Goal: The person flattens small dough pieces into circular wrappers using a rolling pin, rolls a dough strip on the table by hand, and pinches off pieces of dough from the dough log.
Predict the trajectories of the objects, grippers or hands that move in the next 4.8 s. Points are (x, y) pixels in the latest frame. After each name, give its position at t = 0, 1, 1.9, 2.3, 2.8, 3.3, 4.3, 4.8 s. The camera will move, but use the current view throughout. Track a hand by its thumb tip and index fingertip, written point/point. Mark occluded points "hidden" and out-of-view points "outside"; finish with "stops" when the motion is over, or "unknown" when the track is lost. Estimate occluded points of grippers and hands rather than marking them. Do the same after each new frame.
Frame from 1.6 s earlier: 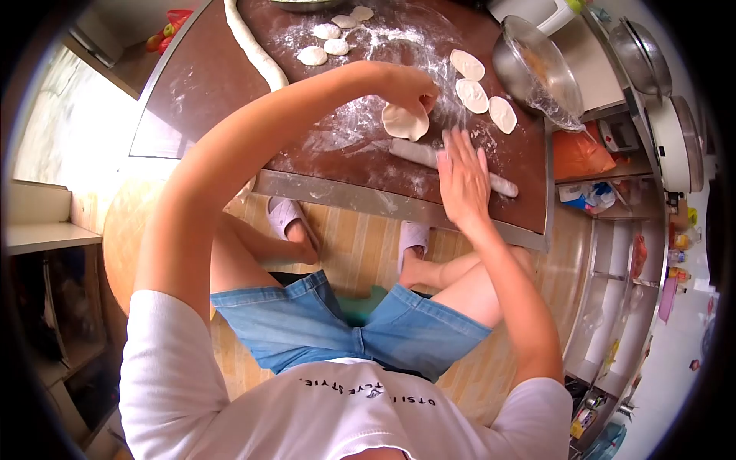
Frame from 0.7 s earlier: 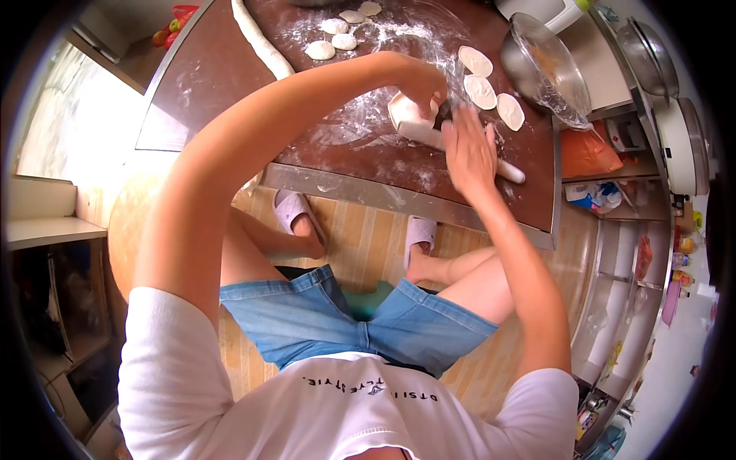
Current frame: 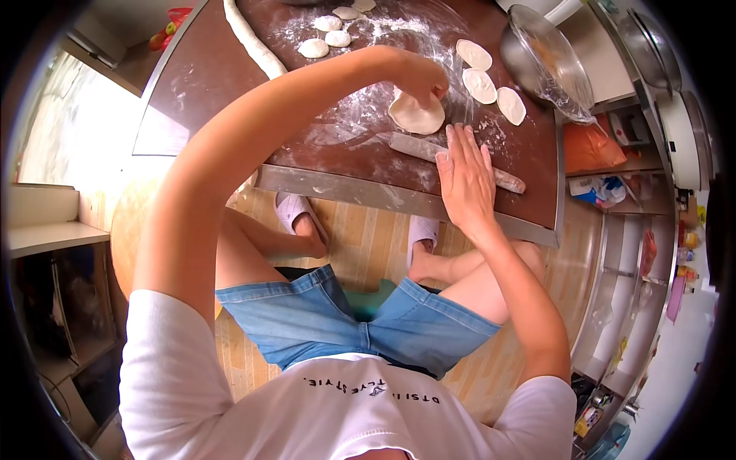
wooden rolling pin: (458, 162) (456, 163) (456, 158) (460, 132) (461, 124) (455, 152) (453, 160) (452, 158)
round dough wrapper: (417, 112) (414, 106) (416, 107) (407, 97) (408, 91) (415, 109) (413, 102) (416, 113)
left hand: (422, 110)/(430, 102) (420, 98)/(428, 91) (426, 102)/(429, 92) (425, 102)/(443, 94) (420, 97)/(433, 84) (419, 101)/(432, 95) (422, 98)/(428, 93) (429, 105)/(432, 99)
right hand: (439, 155)/(454, 130) (442, 154)/(454, 131) (440, 150)/(454, 124) (446, 102)/(461, 86) (450, 81)/(462, 73) (440, 141)/(453, 117) (444, 158)/(456, 130) (442, 153)/(454, 127)

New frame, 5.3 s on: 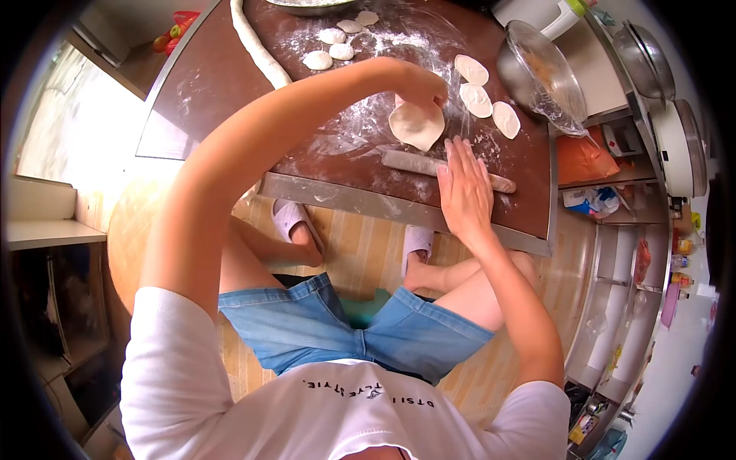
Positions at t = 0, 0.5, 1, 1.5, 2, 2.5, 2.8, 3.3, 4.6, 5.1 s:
wooden rolling pin: (450, 171) (450, 163) (451, 153) (451, 150) (451, 145) (450, 144) (448, 138) (445, 156) (511, 166) (502, 165)
round dough wrapper: (416, 124) (412, 118) (410, 115) (414, 116) (408, 112) (405, 109) (396, 111) (398, 115) (454, 46) (454, 46)
left hand: (428, 121)/(427, 111) (420, 115)/(431, 107) (420, 110)/(428, 100) (424, 111)/(432, 101) (416, 112)/(429, 101) (418, 106)/(428, 98) (416, 109)/(420, 105) (409, 101)/(415, 99) (357, 24)/(358, 31) (148, 67)/(168, 72)
right hand: (442, 163)/(453, 139) (440, 153)/(452, 131) (443, 135)/(455, 118) (441, 129)/(455, 113) (442, 121)/(455, 105) (443, 119)/(456, 102) (442, 106)/(458, 90) (436, 143)/(453, 122) (509, 177)/(515, 157) (371, 12)/outside

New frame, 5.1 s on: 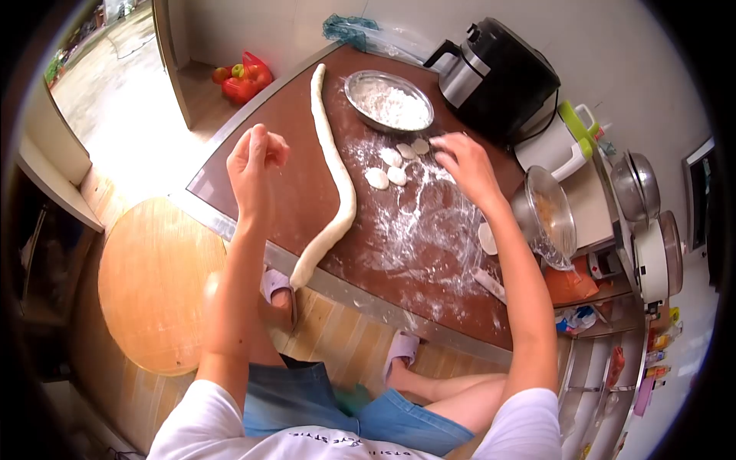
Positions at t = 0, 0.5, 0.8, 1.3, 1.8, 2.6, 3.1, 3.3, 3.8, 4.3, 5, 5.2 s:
long dough log: (343, 182) (343, 185) (348, 195) (308, 215) (317, 205) (331, 212) (344, 228) (353, 218) (360, 218) (378, 210) (322, 231) (322, 231)
small dough disc: (376, 178) (376, 178) (376, 178) (376, 178) (376, 178) (376, 178) (376, 178) (376, 178) (376, 178) (376, 178) (353, 168) (387, 171)
left hand: (262, 128)/(276, 143) (299, 174)/(305, 168) (334, 183)/(362, 175) (296, 227)/(316, 204) (382, 309)/(392, 260) (353, 254)/(383, 214) (346, 246)/(355, 228) (364, 242)/(372, 217) (367, 233)/(384, 198) (399, 251)/(412, 220) (347, 178)/(350, 159) (384, 165)/(386, 154)
right hand: (440, 158)/(436, 143) (310, 281)/(297, 246) (387, 297)/(384, 285) (402, 264)/(419, 229) (386, 299)/(406, 255) (403, 285)/(414, 246) (444, 291)/(445, 268) (452, 209)/(454, 187) (402, 267)/(412, 234) (423, 267)/(433, 236) (371, 211)/(371, 189) (400, 192)/(402, 181)

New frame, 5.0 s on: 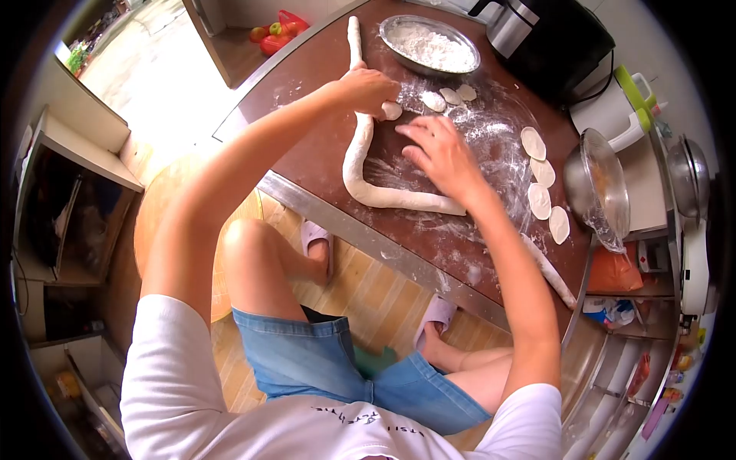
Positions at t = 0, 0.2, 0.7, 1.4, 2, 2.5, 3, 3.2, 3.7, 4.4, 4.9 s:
long dough log: (353, 175) (353, 175) (360, 145) (467, 138) (440, 173) (405, 175) (379, 193) (389, 165) (393, 188) (384, 171) (384, 173)
small dough disc: (391, 110) (428, 115) stops
small dough disc: (450, 115) (452, 113) (494, 138) stops
left hand: (383, 120)/(386, 101) (423, 106)/(426, 96) (338, 96)/(358, 89) (495, 128)/(504, 98) (416, 191)/(446, 164) (444, 193)/(456, 165) (418, 223)/(429, 177) (412, 179)/(424, 138) (449, 250)/(467, 205) (491, 214)/(499, 174) (443, 202)/(457, 164)
right hand: (405, 153)/(405, 129) (442, 138)/(444, 126) (397, 234)/(399, 199) (516, 218)/(531, 190) (483, 256)/(501, 217) (472, 238)/(487, 204) (466, 265)/(486, 219) (474, 245)/(496, 205) (465, 290)/(497, 246) (490, 212)/(511, 188) (487, 245)/(511, 211)

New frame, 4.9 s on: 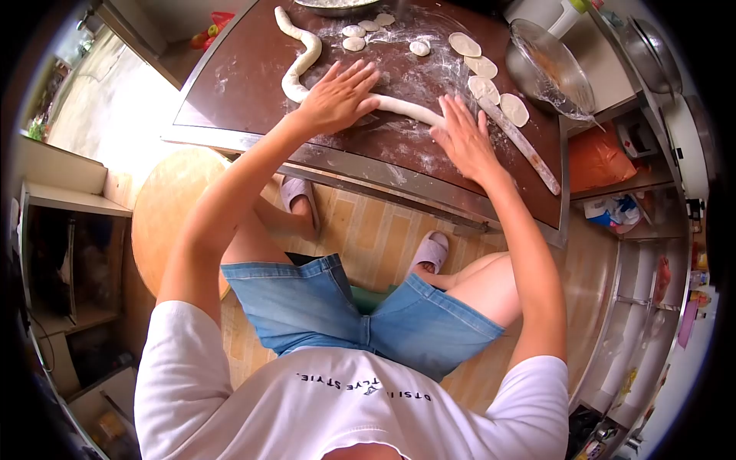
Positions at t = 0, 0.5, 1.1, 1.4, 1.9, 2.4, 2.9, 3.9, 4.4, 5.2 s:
long dough log: (316, 99) (306, 94) (306, 98) (300, 94) (297, 95) (293, 92) (292, 92) stops
small dough chunk: hidden hidden hidden hidden (431, 114) (414, 34) (386, 23) stops
small dough chunk: hidden hidden hidden hidden hidden hidden hidden (402, 106) (407, 50) (407, 50)
left hand: (373, 105)/(377, 69) (312, 83)/(311, 55) (435, 138)/(428, 118) (430, 127)/(423, 111) (420, 119)/(411, 109) (429, 121)/(408, 108) (402, 129)/(393, 112) (409, 114)/(398, 108) (399, 127)/(390, 102) (404, 113)/(393, 105)
right hand: (431, 133)/(447, 98) (426, 135)/(435, 104) (442, 127)/(444, 109) (431, 122)/(437, 96) (424, 120)/(429, 108) (406, 36)/(404, 27) (410, 104)/(409, 92) (395, 99)/(397, 93) (394, 114)/(396, 103) (392, 114)/(394, 100)

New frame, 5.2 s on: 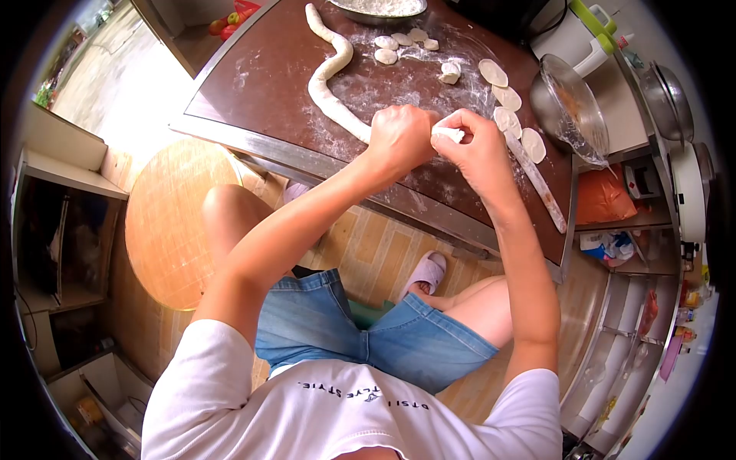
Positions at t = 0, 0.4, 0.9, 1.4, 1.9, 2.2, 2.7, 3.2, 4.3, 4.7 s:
long dough log: (320, 94) (320, 93) (322, 94) (321, 94) (324, 102) (345, 125) (347, 133) (344, 127) (350, 128) (350, 130)
small dough chunk: (449, 135) (435, 77) stops
small dough chunk: hidden hidden (428, 133) (471, 87) (457, 106) stops
small dough chunk: hidden hidden hidden hidden hidden hidden (451, 146) (421, 74) (415, 77) (415, 77)
left hand: (435, 140)/(424, 130) (423, 148)/(412, 115) (427, 146)/(417, 132) (427, 146)/(417, 127) (391, 149)/(381, 131) (426, 167)/(420, 145) (438, 159)/(435, 138) (424, 159)/(417, 128) (433, 160)/(425, 142) (434, 157)/(429, 143)
right hand: (431, 144)/(433, 130) (427, 131)/(427, 110) (426, 142)/(427, 122) (457, 98)/(459, 84) (428, 137)/(432, 129) (451, 161)/(458, 134) (441, 152)/(447, 136) (425, 80)/(428, 65) (431, 158)/(441, 137) (438, 159)/(442, 143)

